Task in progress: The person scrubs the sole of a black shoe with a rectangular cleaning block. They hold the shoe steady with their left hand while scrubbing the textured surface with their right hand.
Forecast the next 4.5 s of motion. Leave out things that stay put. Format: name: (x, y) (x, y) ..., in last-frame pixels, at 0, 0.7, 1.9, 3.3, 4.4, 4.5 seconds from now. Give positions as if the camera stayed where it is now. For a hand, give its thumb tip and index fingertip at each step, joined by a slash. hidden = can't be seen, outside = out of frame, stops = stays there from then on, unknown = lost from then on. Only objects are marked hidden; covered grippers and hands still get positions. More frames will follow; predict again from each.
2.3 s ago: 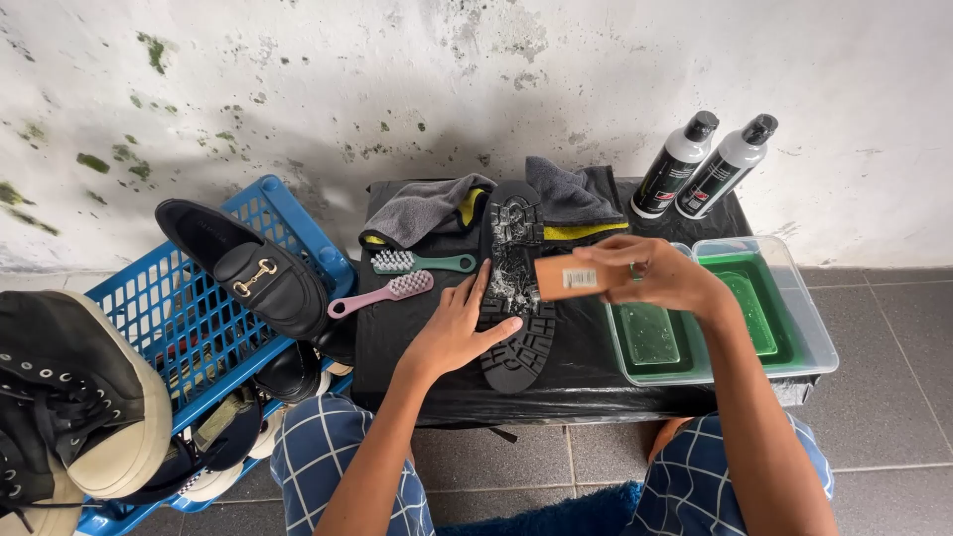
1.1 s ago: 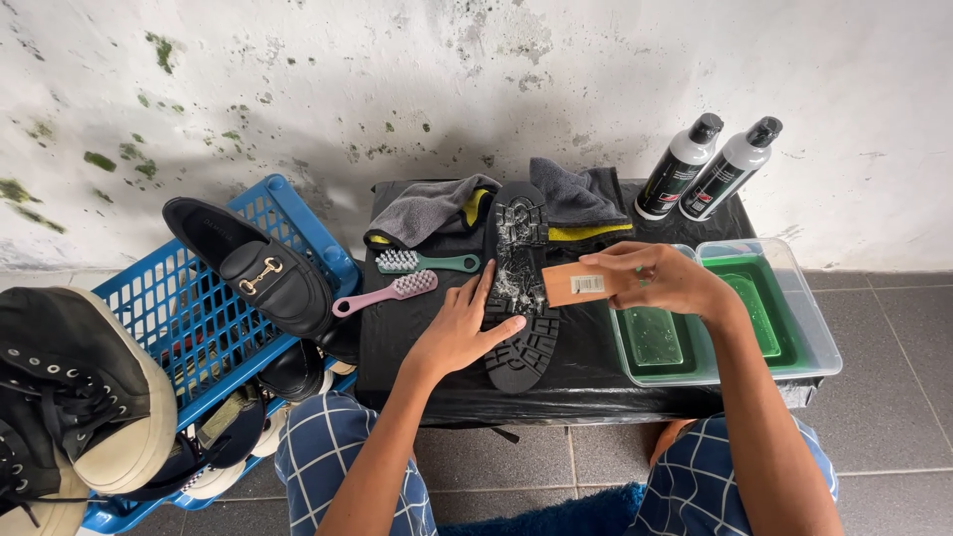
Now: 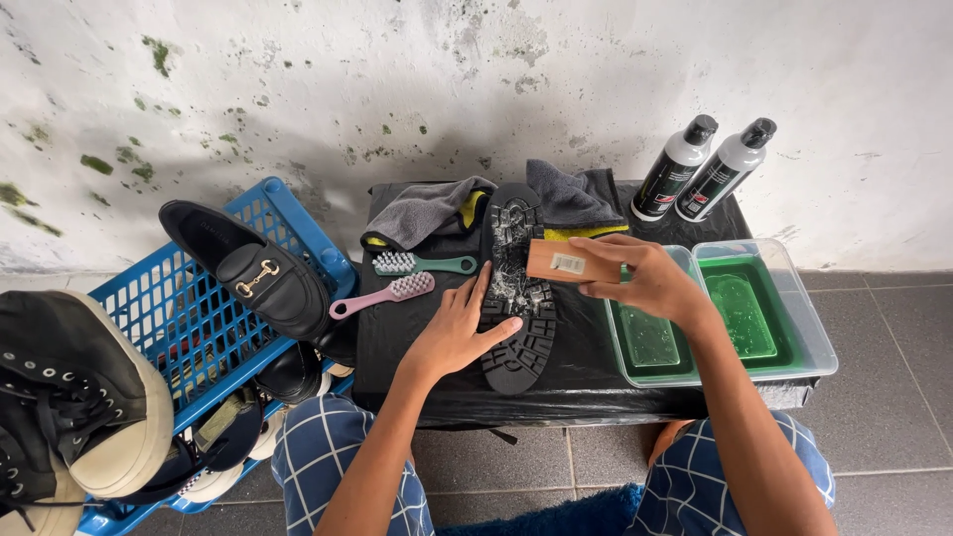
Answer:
orange-brown rectangular block brush with barcode label: (573, 264) (544, 281) (537, 283) (533, 291) (545, 263) (542, 276)
right hand: (588, 295)/(574, 242) (556, 308)/(543, 256) (551, 310)/(537, 260) (547, 319)/(531, 272) (555, 291)/(547, 245) (555, 303)/(544, 263)

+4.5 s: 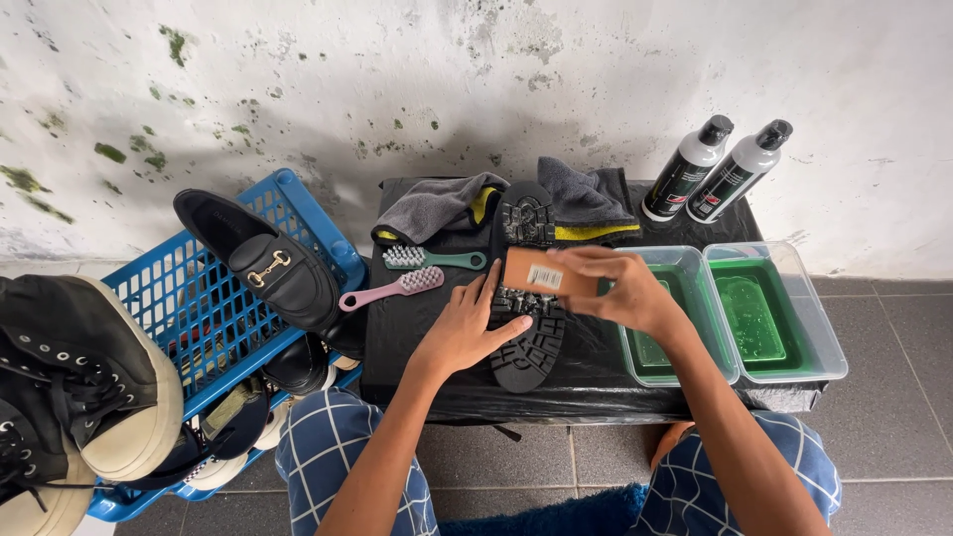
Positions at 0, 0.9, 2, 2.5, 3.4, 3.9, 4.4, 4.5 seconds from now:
orange-brown rectangular block brush with barcode label: (551, 275) (542, 271) (566, 263) (592, 254) (584, 266) (567, 264) (557, 260) (557, 266)
right hand: (563, 303)/(553, 262) (552, 296)/(545, 247) (578, 296)/(572, 246) (602, 286)/(595, 235) (596, 298)/(585, 245) (580, 295)/(569, 244) (564, 293)/(557, 242) (564, 295)/(558, 243)

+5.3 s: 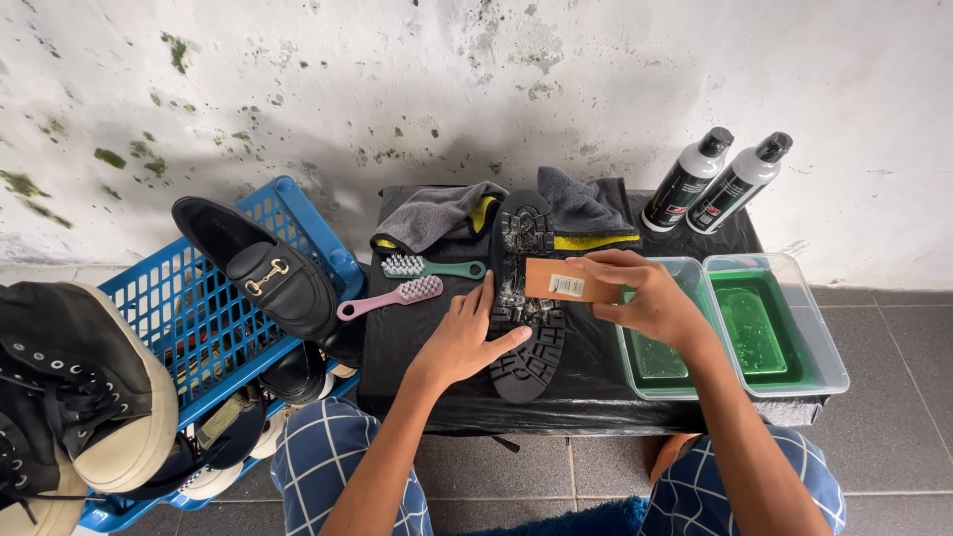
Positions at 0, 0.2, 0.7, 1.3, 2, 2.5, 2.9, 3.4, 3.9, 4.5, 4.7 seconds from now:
orange-brown rectangular block brush with barcode label: (572, 281) (578, 302) (563, 287) (570, 291) (566, 300) (569, 287) (585, 293) (598, 292) (596, 292) (586, 297) (588, 297)
right hand: (593, 312)/(574, 264) (600, 326)/(576, 279) (583, 314)/(567, 267) (586, 323)/(574, 272) (580, 330)/(565, 282) (584, 320)/(570, 272) (600, 321)/(584, 272) (618, 324)/(602, 274) (612, 320)/(597, 270) (600, 326)/(586, 280) (602, 326)/(589, 280)

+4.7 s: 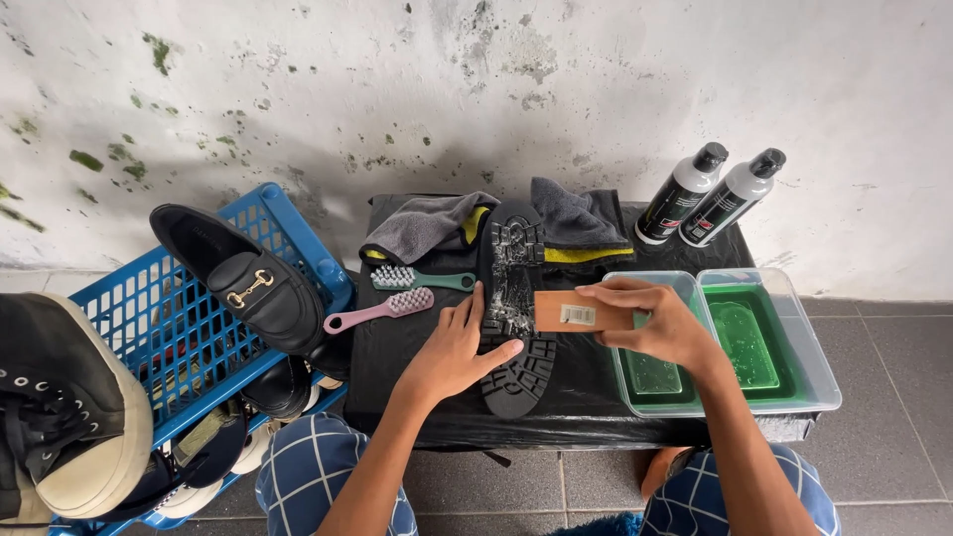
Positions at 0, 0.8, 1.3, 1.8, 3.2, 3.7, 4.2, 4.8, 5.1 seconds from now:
orange-brown rectangular block brush with barcode label: (582, 311) (590, 303) (570, 300) (565, 294) (536, 304) (527, 307) (533, 301) (533, 304) (538, 297)
right hand: (597, 341)/(583, 294) (603, 334)/(591, 285) (578, 329)/(573, 281) (575, 326)/(571, 273) (544, 336)/(540, 282) (533, 339)/(530, 288) (542, 330)/(538, 277) stops

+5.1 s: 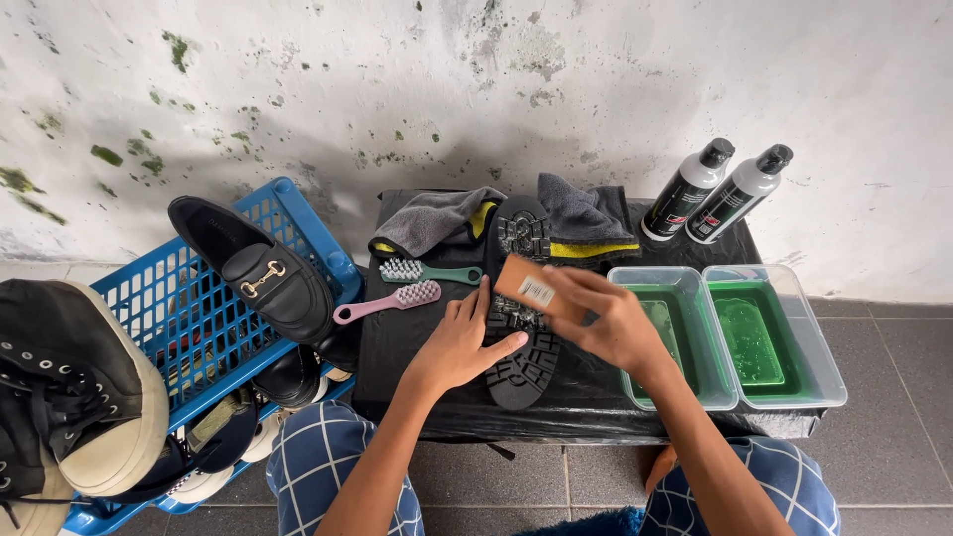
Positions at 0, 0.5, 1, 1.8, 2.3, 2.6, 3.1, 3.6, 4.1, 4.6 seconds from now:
orange-brown rectangular block brush with barcode label: (542, 290) (569, 279) (564, 281) (549, 294) (541, 284) (539, 281) (575, 280) (580, 290) (573, 289) (562, 282)
right hand: (552, 319)/(544, 277) (577, 311)/(577, 260) (569, 315)/(572, 261) (555, 323)/(552, 269) (542, 318)/(546, 262) (544, 308)/(545, 256) (582, 311)/(581, 257) (586, 321)/(583, 269) (580, 319)/(576, 270) (565, 314)/(563, 259)

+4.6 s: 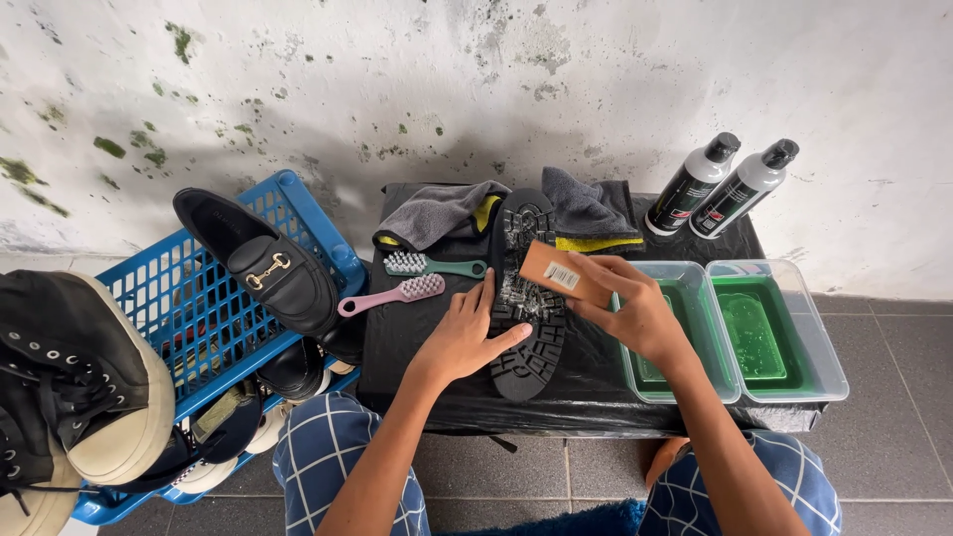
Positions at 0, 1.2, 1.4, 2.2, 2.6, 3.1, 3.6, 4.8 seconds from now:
orange-brown rectangular block brush with barcode label: (567, 275) (543, 299) (553, 284) (555, 280) (553, 279) (564, 271) (557, 281) (567, 222)
right hand: (571, 308)/(569, 252) (552, 333)/(546, 283) (560, 314)/(554, 268) (563, 307)/(558, 258) (558, 311)/(553, 258) (573, 300)/(571, 240) (567, 309)/(562, 253) (571, 252)/(575, 199)

